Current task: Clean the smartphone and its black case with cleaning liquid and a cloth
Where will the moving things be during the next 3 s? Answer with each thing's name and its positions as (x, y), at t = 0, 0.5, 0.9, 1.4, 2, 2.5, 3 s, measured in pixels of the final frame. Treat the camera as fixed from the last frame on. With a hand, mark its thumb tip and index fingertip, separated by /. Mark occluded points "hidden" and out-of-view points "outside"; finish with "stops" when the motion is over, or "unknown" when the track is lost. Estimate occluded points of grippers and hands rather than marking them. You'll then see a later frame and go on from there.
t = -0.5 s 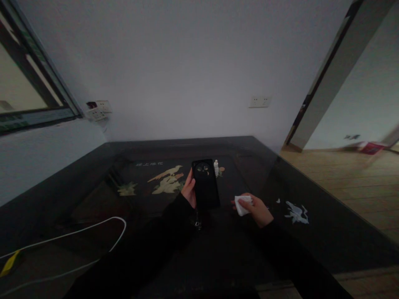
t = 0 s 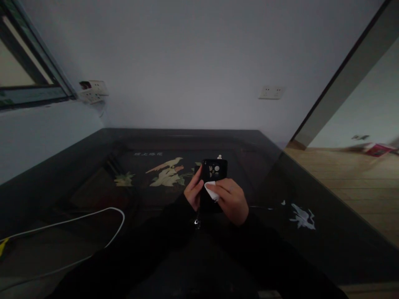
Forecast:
black smartphone with round camera module: (214, 185) (211, 182) (209, 178) (206, 190) (202, 196) (198, 196) (199, 198)
folded white cleaning cloth: (211, 191) (207, 209) (235, 188) (229, 191) (237, 182) (203, 198) (201, 198)
left hand: (204, 180)/(202, 167) (200, 178)/(198, 163) (198, 175)/(196, 160) (198, 179)/(203, 175) (194, 185)/(209, 185) (186, 184)/(207, 188) (186, 186)/(207, 188)
right hand: (216, 192)/(206, 190) (210, 205)/(204, 204) (232, 186)/(232, 186) (227, 193)/(224, 192) (238, 183)/(237, 178) (206, 212)/(196, 203) (205, 211)/(196, 201)

